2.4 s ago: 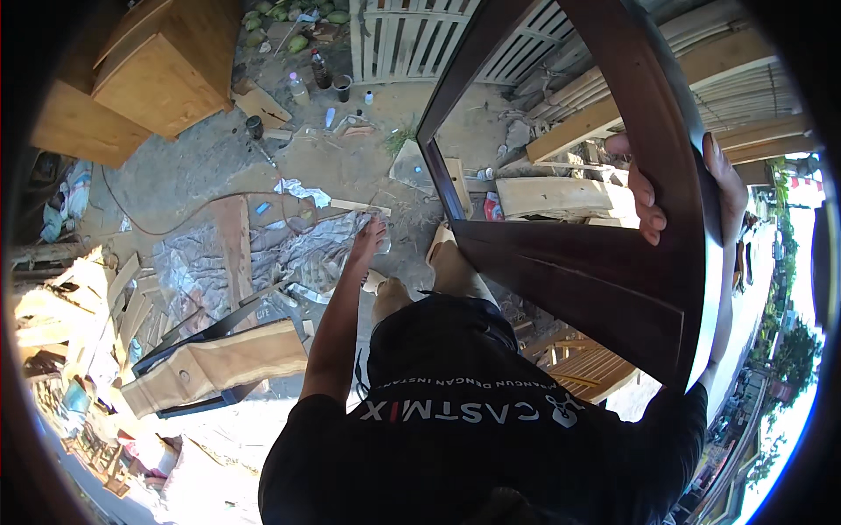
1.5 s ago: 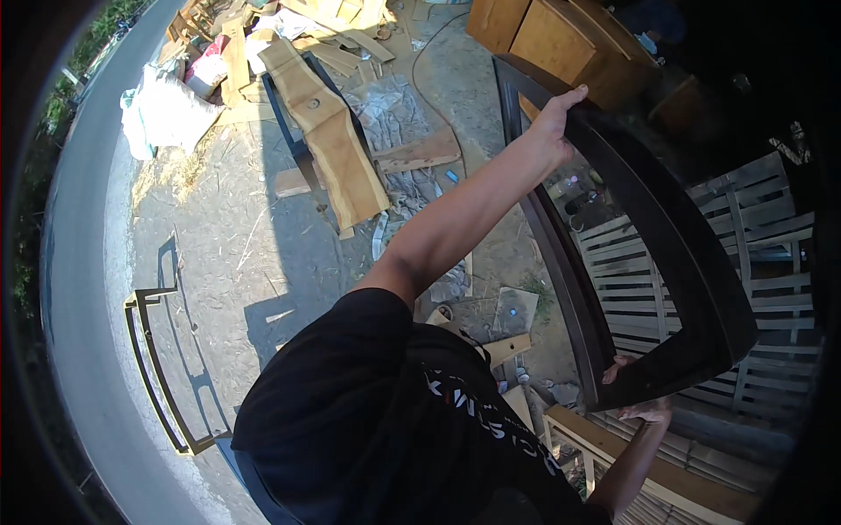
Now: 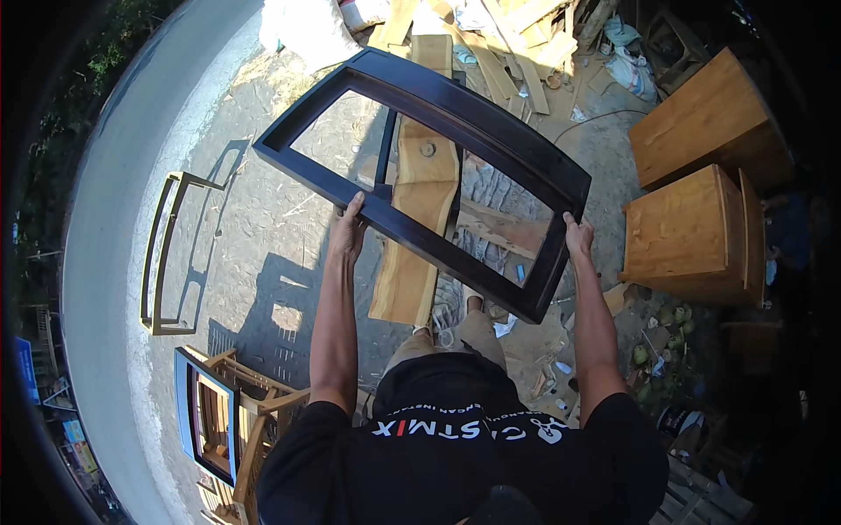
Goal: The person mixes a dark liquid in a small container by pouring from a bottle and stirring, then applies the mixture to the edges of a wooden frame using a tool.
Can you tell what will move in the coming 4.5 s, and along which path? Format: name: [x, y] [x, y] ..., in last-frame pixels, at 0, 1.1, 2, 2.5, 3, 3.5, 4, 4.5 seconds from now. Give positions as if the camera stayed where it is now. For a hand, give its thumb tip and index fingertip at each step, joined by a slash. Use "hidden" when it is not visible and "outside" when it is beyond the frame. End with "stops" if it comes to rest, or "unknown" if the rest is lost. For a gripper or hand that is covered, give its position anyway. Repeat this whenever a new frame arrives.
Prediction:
dark wooden frame: [434, 164] [430, 161] [427, 149] stops
light live-edge wooden plank: [420, 197] [422, 176] [415, 159] [428, 162] stops
left hand: [361, 195]/[359, 189] [402, 263]/[389, 273] [354, 259]/[338, 251] [407, 348]/[398, 342] [435, 382]/[409, 359] [440, 368]/[426, 350] [513, 325]/[497, 326] [742, 377]/[721, 412]
right hand: [567, 212]/[570, 213] [537, 149]/[546, 154] [518, 171]/[549, 175] [530, 345]/[534, 351] [553, 336]/[552, 339] [560, 335]/[559, 339] [565, 401]/[562, 401] [551, 418]/[547, 419]

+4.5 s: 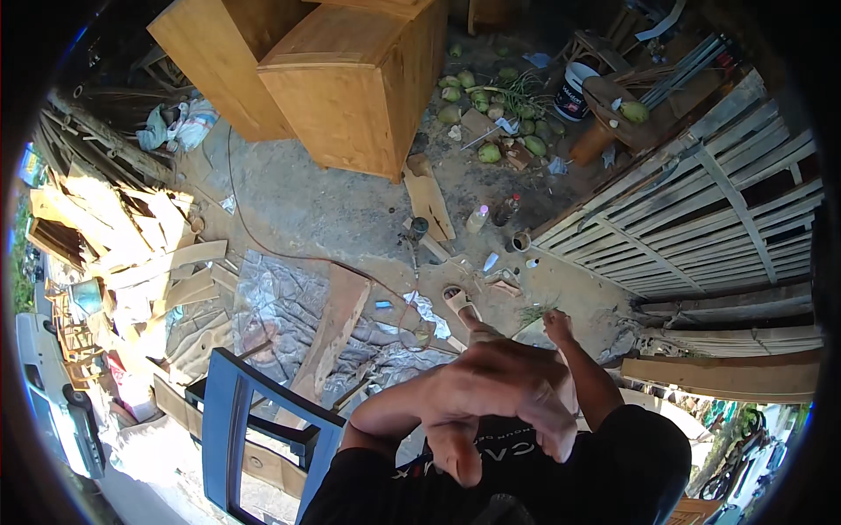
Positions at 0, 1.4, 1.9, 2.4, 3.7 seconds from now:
spray gun with dark cup: [415, 231] [415, 231] [415, 231] [419, 213] [417, 217]
red air hose: [309, 259] [309, 259] [372, 277] [376, 262] [375, 277]
left hand: [471, 462]/[551, 427] [429, 285]/[417, 278] [421, 274]/[412, 271] [441, 269]/[436, 268] [431, 317]/[426, 319]
right hand: [542, 313]/[542, 316] [413, 253]/[431, 250] [409, 254]/[417, 256] [428, 237]/[434, 240] [440, 236]/[447, 232]

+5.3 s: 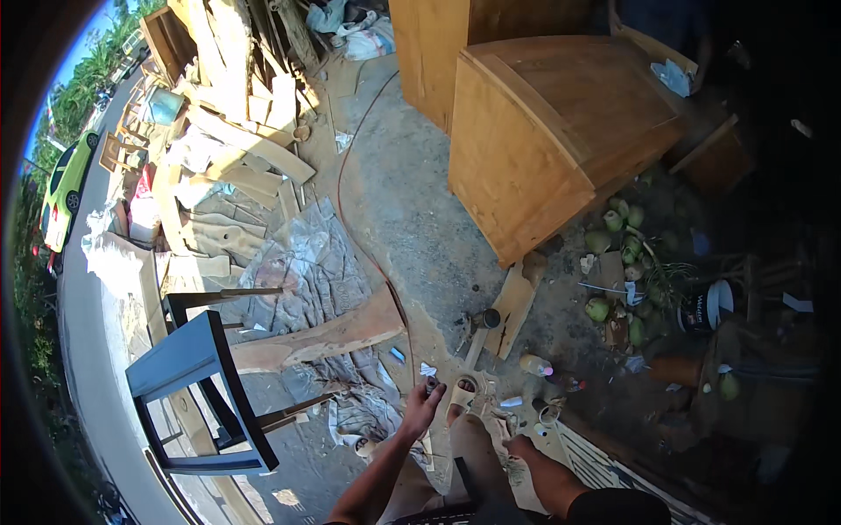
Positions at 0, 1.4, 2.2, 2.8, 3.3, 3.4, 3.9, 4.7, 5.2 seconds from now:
red air hose: [394, 295] [293, 215] [362, 156] [405, 61] [386, 55] [402, 40] [379, 25] [375, 16] [460, 2]
left hand: [443, 385]/[442, 391] [221, 71]/[230, 84] [332, 37]/[331, 48] [390, 39]/[387, 41] [370, 32]/[363, 34] [378, 27]/[371, 32] [380, 3]/[380, 5] outside outside
right hand: [505, 436]/[512, 434] [448, 332]/[449, 348] [486, 246]/[486, 267] [466, 188]/[457, 202] [453, 127]/[457, 141] [459, 131]/[461, 144] [427, 106]/[423, 116] [423, 6]/[426, 16] [490, 17]/[492, 25]

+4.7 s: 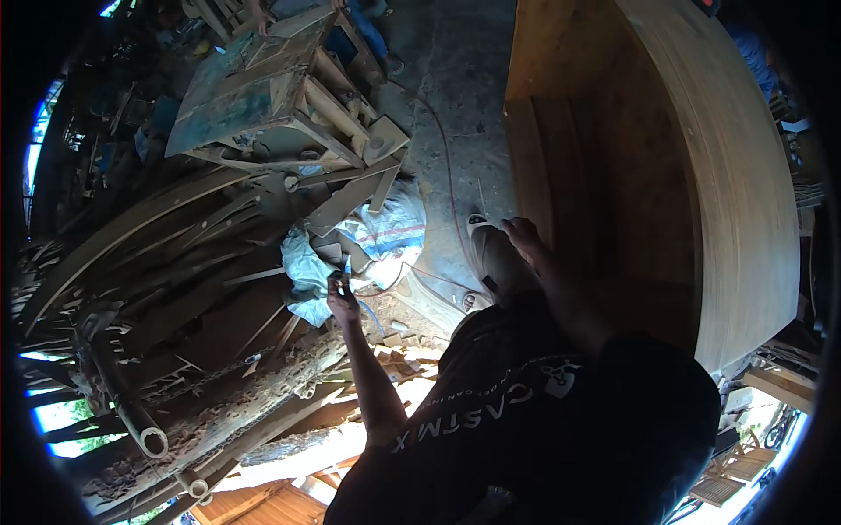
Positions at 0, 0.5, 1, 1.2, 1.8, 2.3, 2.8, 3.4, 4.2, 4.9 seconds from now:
red air hose: [440, 278] [434, 116] [398, 43] [396, 37] [343, 11] [360, 25] [393, 57] [419, 127] [545, 368] [565, 433]
metal air blow gun: hidden hidden hidden hidden hidden hidden hidden [360, 78] [409, 422] [482, 524]
left hand: [347, 276]/[342, 273] [382, 246]/[377, 243] [381, 104]/[380, 105] [383, 78]/[383, 79] [390, 36]/[392, 41] [387, 26]/[387, 38] [354, 54]/[357, 64] [408, 139]/[416, 147] [464, 368]/[470, 367] [495, 496]/[504, 486]
right hand: [500, 221]/[508, 226] [524, 133]/[532, 141] [455, 20]/[456, 28] outside outside outside [340, 10]/[339, 13] [348, 69]/[349, 72] [428, 405]/[431, 411] [482, 516]/[485, 518]

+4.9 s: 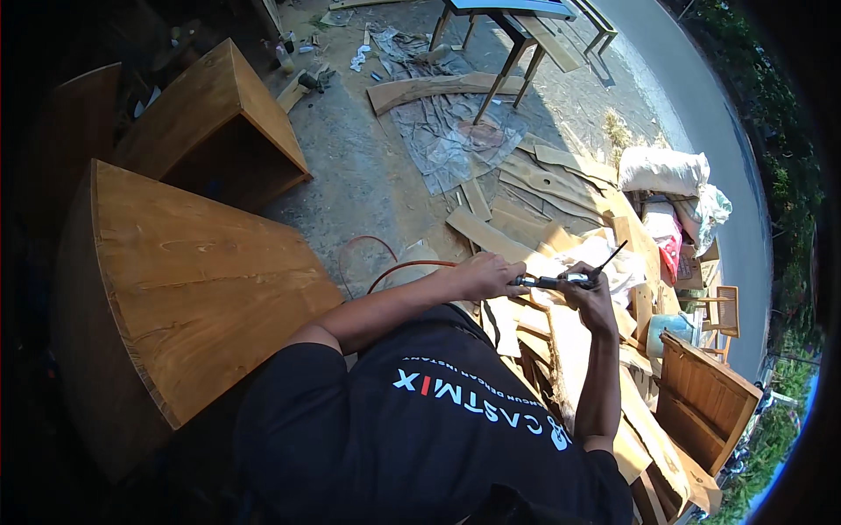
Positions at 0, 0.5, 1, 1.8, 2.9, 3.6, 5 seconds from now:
dark wooden frame: [506, 7] [506, 7] [506, 7] [506, 7] outside [484, 18] [494, 8]
red air hose: [401, 266] [490, 148] [538, 89] [529, 31] [517, 40] [527, 15] [503, 10]
metal air blow gun: [576, 280] [597, 141] [597, 41] outside outside outside [502, 3]
left hand: [525, 295]/[511, 282] [568, 155]/[552, 156] [436, 91]/[430, 94] outside outside [442, 6]/[438, 13] outside/[434, 3]
right hand: [564, 288]/[564, 282] [598, 134]/[592, 129] [592, 29]/[592, 44] outside outside outside/[533, 5] outside/[498, 4]

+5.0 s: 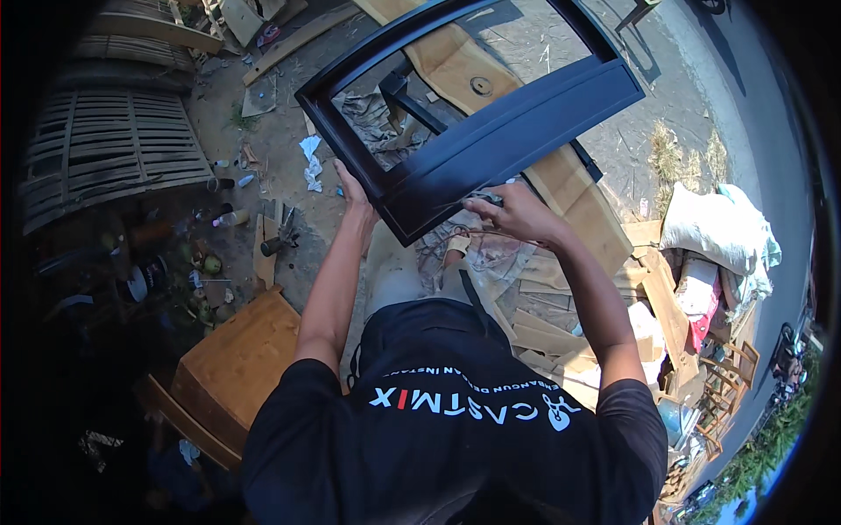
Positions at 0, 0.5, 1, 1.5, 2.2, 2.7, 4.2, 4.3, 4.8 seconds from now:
dark wooden frame: [473, 118] [467, 125] [459, 93] [461, 103] [484, 106] [480, 100] [491, 115] [483, 119] [481, 107]
red air hose: [493, 256] [523, 219] [548, 187] [567, 162] [578, 263] [573, 277] [616, 176] [600, 205] [579, 180]
metal air blow gun: [489, 199] [324, 78] outside outside [621, 130] hidden [637, 51] [656, 65] outside
left hand: [327, 160]/[354, 150] [306, 93]/[319, 95] [334, 85]/[335, 77] [326, 91]/[322, 86] [496, 156]/[490, 114] [592, 103]/[599, 75] [571, 36]/[589, 29] [558, 18]/[567, 15] outside
right hand: [472, 183]/[480, 184] [309, 84]/[345, 87] outside outside [598, 124]/[601, 141] [648, 110]/[641, 130] [633, 40]/[633, 66] [647, 52]/[649, 76] outside

